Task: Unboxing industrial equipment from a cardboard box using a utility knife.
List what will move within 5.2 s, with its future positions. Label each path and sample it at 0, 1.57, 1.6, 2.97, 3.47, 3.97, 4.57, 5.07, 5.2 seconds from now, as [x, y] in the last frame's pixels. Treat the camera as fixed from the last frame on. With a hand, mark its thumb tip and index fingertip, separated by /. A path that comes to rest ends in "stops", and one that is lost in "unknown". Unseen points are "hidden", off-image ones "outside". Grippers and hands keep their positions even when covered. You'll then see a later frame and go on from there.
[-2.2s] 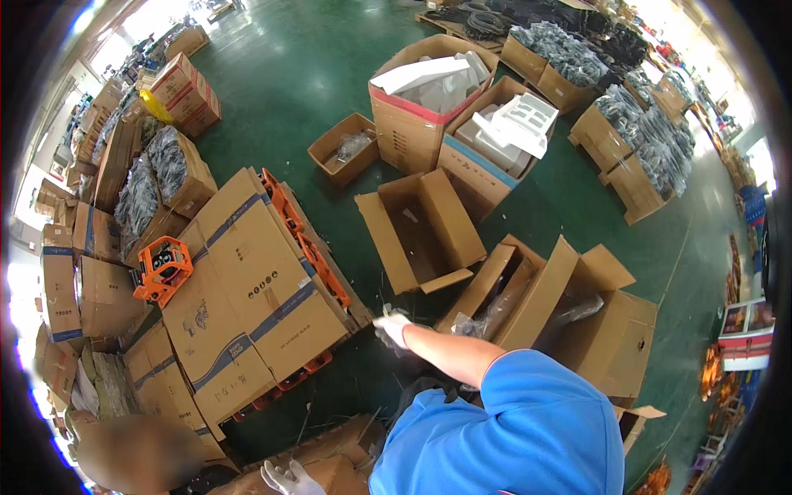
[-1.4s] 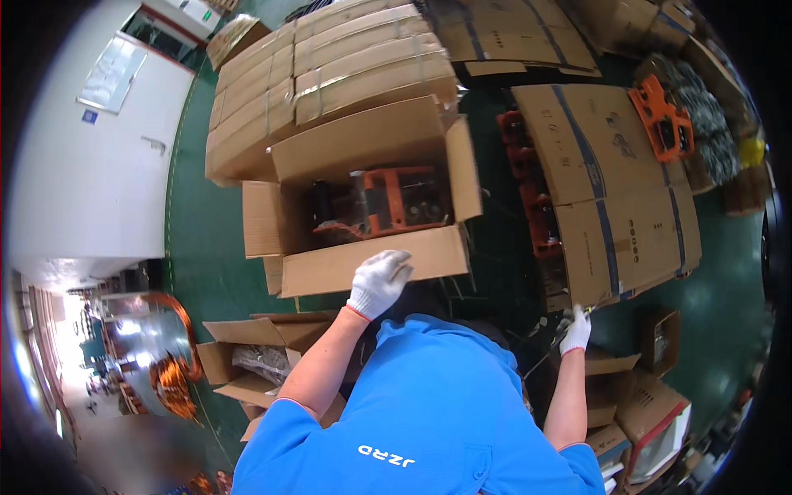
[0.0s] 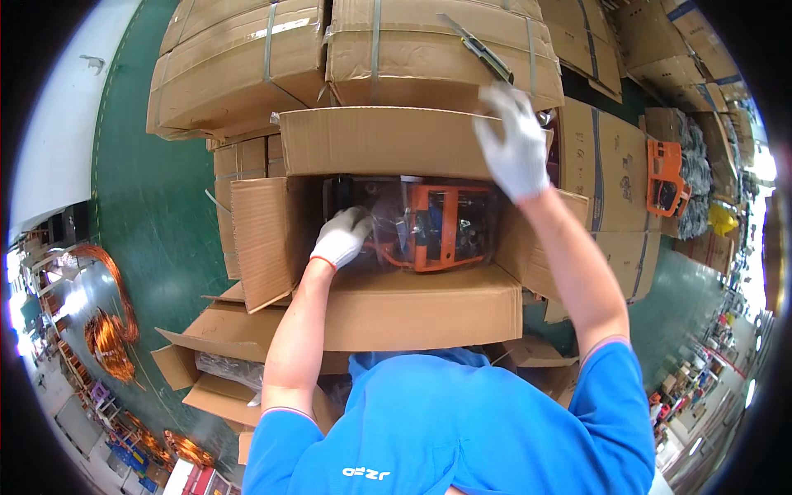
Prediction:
large clear plastic bag: [394, 223] [407, 229] [406, 229] hidden hidden hidden [402, 229] [408, 233] [412, 234]
small plastic bag of parts: hidden hidden hidden [519, 329] [618, 403] [617, 376] hidden hidden hidden
left hand: [364, 219]/[361, 213] [376, 204]/[369, 195] [374, 204]/[368, 194] [551, 317]/[547, 304] [551, 308]/[547, 296] [438, 262]/[426, 241] [366, 199]/[362, 198] [390, 246]/[363, 225] [412, 247]/[395, 240]
right hand: [483, 118]/[486, 97] [420, 289]/[417, 278] [420, 295]/[418, 283] [529, 344]/[535, 336] [611, 387]/[607, 382] [518, 325]/[512, 327] [556, 318]/[553, 313] [563, 282]/[565, 266] [474, 273]/[478, 255]

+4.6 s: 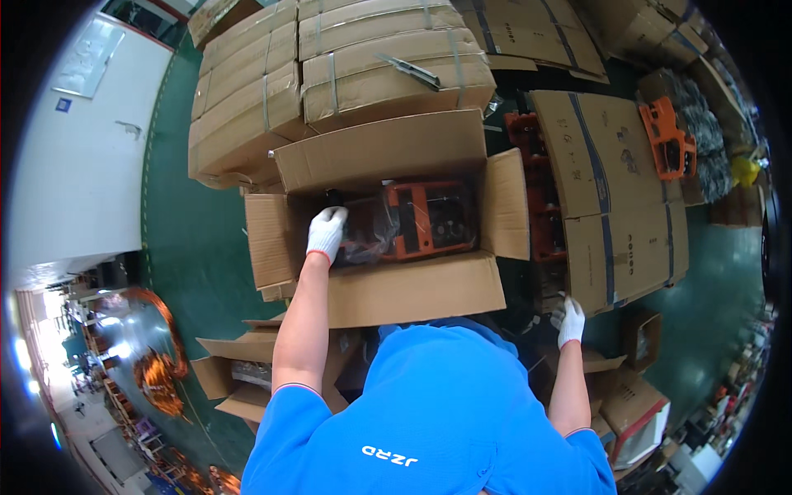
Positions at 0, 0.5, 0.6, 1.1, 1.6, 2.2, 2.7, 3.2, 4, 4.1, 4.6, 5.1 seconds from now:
orange and black machine: [408, 223] [408, 223] [408, 223] [408, 223] [408, 223] [414, 228] [415, 213] [413, 221] [441, 222] [442, 223] [496, 311] [588, 399]
large clear plastic bag: [374, 226] [387, 236] [388, 235] [356, 225] [379, 233] [393, 241] [386, 226] [392, 228] [416, 216] [412, 218] [470, 259] [584, 376]
open cardboard equipment box: [386, 223] [386, 223] [386, 223] [386, 223] [386, 223] [390, 221] [395, 216] [395, 223] [421, 222] [423, 224] [516, 279] hidden
left hand: [345, 210]/[347, 213] [376, 248]/[353, 236] [390, 243]/[381, 243] [317, 207]/[325, 205] [379, 241]/[386, 241] [397, 239]/[403, 242] [386, 226]/[389, 217] [380, 244]/[389, 226] [367, 200]/[380, 207] [351, 192]/[356, 210] [381, 206]/[385, 211] [631, 369]/[600, 387]
right hand: [568, 298]/[565, 295] [501, 224]/[500, 209] [420, 238]/[426, 226] [387, 249]/[405, 248] [412, 257]/[418, 253] [513, 225]/[541, 203] [509, 217]/[532, 192] [499, 235]/[526, 208] [476, 241]/[494, 222] [478, 238]/[494, 222] [511, 249]/[496, 243] [585, 380]/[571, 355]

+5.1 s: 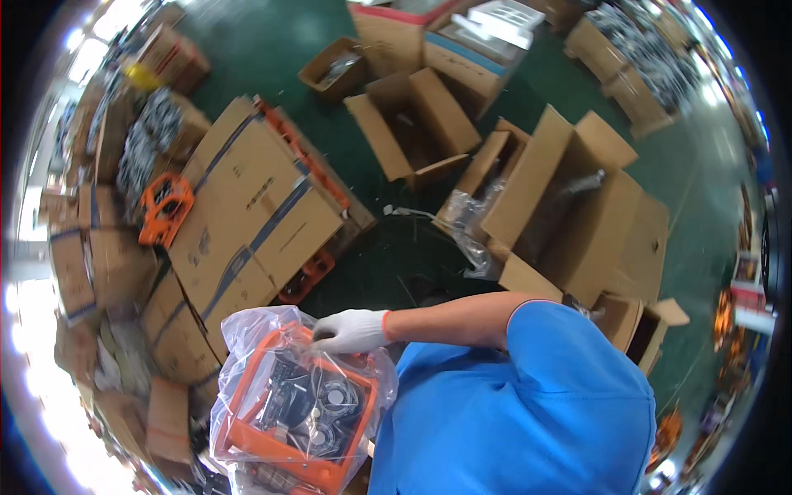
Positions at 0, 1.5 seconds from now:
orange and black machine: [297, 415] [339, 311]
large clear plastic bag: [299, 390] [504, 196]
left hand: [244, 464]/[268, 471] [274, 308]/[270, 327]
right hand: [312, 351]/[320, 342] [651, 195]/[649, 190]

